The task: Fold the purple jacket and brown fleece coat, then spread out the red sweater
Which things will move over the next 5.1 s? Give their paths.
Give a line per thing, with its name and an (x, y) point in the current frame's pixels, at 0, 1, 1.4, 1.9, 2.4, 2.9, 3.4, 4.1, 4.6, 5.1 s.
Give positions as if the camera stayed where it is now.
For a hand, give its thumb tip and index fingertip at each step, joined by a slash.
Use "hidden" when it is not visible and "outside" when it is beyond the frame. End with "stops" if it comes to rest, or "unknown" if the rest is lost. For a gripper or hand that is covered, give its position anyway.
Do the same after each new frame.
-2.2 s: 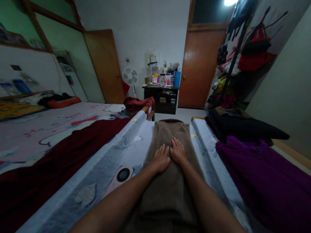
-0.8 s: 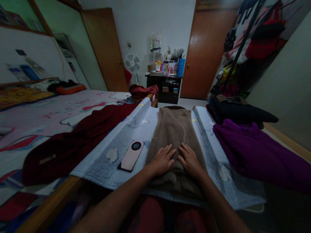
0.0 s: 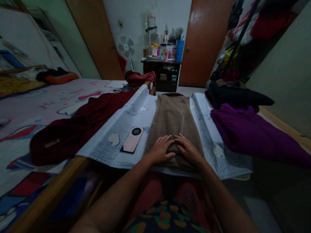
left hand: (174, 155)/(176, 141) (171, 154)/(172, 149) (172, 153)/(171, 149) (171, 154)/(171, 149) (172, 155)/(172, 149) (172, 155)/(174, 147) (171, 155)/(173, 149) (169, 145)/(169, 148) (163, 139)/(165, 131) (171, 137)/(174, 131)
right hand: (178, 146)/(172, 140) (180, 150)/(175, 146) (179, 146)/(175, 140) stops

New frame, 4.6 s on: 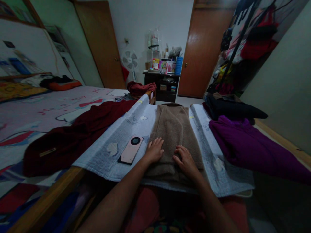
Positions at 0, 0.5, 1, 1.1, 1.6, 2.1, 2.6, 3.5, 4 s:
left hand: (162, 150)/(164, 142) (171, 148)/(173, 141) (175, 154)/(176, 143) (175, 154)/(176, 143) (175, 154)/(176, 145) (172, 161)/(177, 149) (168, 152)/(174, 147) (173, 155)/(177, 149) (181, 154)/(180, 155)
right hand: (174, 156)/(174, 154) (178, 155)/(174, 153) (182, 147)/(180, 141) (184, 141)/(182, 138) (182, 146)/(183, 138) (181, 166)/(179, 152) (181, 161)/(178, 159) (180, 165)/(177, 161) (187, 144)/(189, 137)

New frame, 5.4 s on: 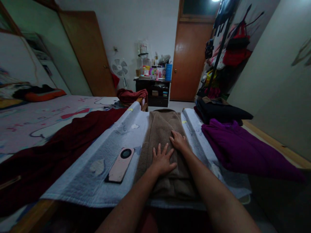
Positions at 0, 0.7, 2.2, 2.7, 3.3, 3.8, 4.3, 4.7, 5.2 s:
right hand: (170, 137)/(172, 131) (171, 133)/(174, 129) (174, 158)/(173, 148) (174, 158)/(174, 148) (174, 163)/(173, 151) (173, 167)/(171, 156) (174, 167)/(172, 156) (177, 172)/(171, 162) (177, 173)/(172, 165)

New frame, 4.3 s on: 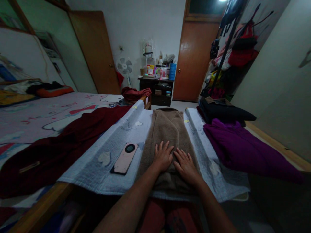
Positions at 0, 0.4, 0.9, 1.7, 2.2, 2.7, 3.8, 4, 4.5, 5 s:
left hand: (171, 155)/(174, 147) (172, 156)/(174, 147) (171, 163)/(173, 155) (169, 170)/(171, 169) (172, 182)/(172, 169) (171, 196)/(172, 169) (166, 183)/(168, 170) (167, 182)/(168, 172) (166, 182)/(166, 176) (165, 180)/(165, 175)
right hand: (176, 163)/(173, 153) (178, 168)/(173, 158) (178, 168)/(173, 160) (177, 178)/(173, 165) (176, 194)/(172, 164) (177, 188)/(172, 164) (174, 174)/(168, 166) (173, 175)/(169, 169) (173, 175)/(169, 168) (171, 175)/(168, 170)

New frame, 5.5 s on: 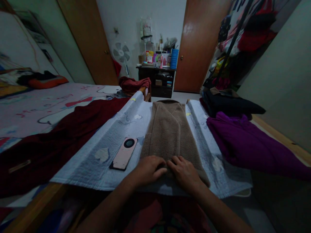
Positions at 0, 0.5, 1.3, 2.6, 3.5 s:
brown fleece coat: (170, 140) (169, 141) (168, 141) (172, 109) (169, 109)
left hand: (165, 170)/(166, 166) (175, 139)/(180, 135) (187, 142)/(192, 136) unknown
right hand: (172, 169)/(168, 166) (174, 167)/(170, 165) (175, 165)/(171, 164) (177, 95)/(172, 94) (170, 95)/(168, 93)

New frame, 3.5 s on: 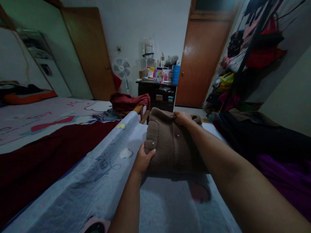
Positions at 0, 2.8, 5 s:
left hand: (156, 149)/(152, 141) (158, 128)/(156, 127) (156, 137)/(158, 141)
right hand: (176, 120)/(173, 116) (195, 138)/(196, 132) unknown

